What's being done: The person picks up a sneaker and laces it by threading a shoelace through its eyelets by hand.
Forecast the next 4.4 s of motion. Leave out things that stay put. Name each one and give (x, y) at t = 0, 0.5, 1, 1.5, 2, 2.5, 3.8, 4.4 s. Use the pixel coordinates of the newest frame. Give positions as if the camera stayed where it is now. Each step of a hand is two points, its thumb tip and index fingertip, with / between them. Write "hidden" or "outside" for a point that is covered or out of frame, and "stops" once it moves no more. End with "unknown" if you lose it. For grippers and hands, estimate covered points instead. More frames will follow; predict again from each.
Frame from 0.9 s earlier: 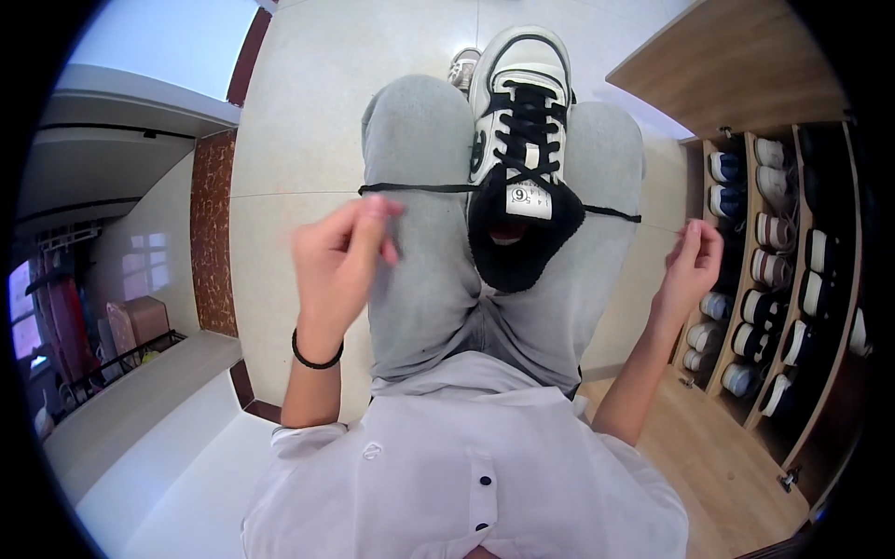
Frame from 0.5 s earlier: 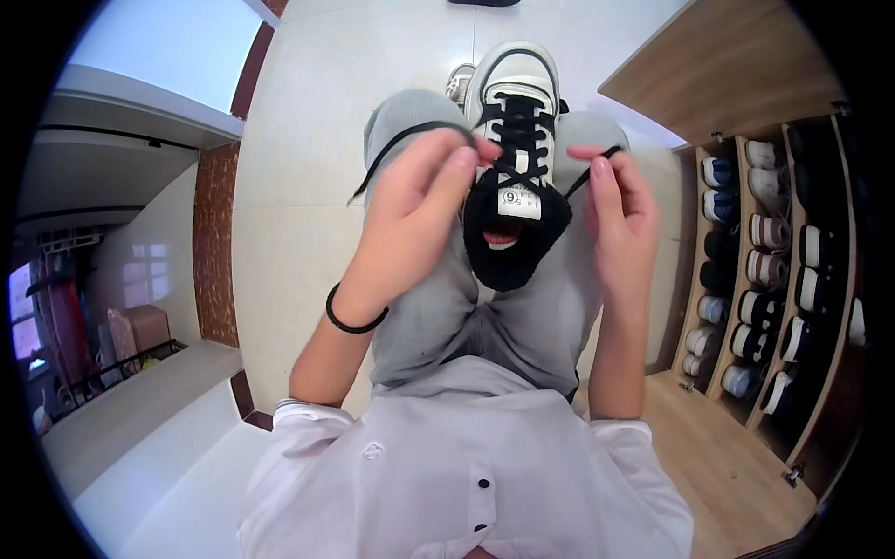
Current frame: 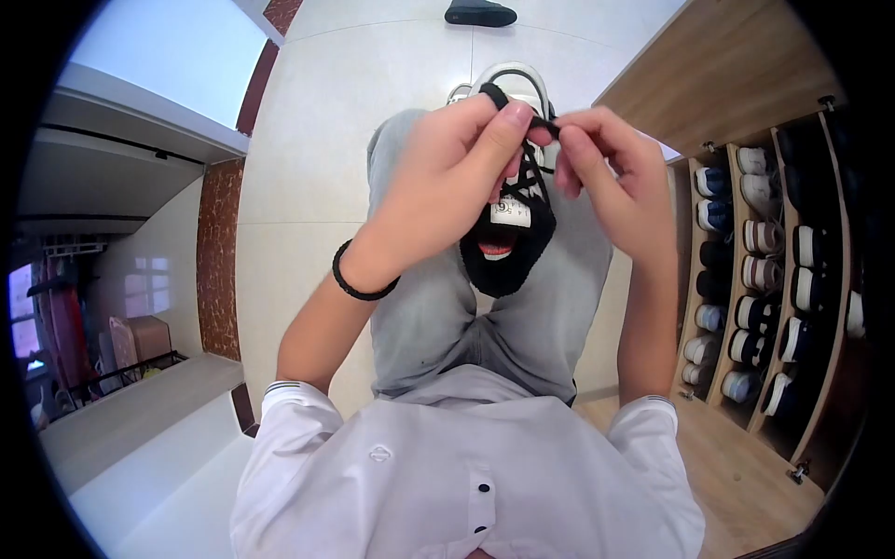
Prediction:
black shoelace: (529, 147) (521, 150) (502, 188) (503, 188) (499, 186) (505, 173) (505, 192) (505, 190)
left hand: (526, 113)/(538, 148) (500, 103)/(511, 131) (398, 163)/(388, 207) (460, 199)/(470, 175) (464, 178)/(448, 175) (509, 199)/(489, 185) (481, 186)/(459, 206) (479, 174)/(464, 181)
right hand: (558, 141)/(545, 145) (526, 177)/(534, 173) (637, 189)/(641, 195) (548, 203)/(557, 196) (556, 228)/(560, 238) (521, 186)/(499, 172) (562, 197)/(558, 198) (566, 181)/(557, 177)

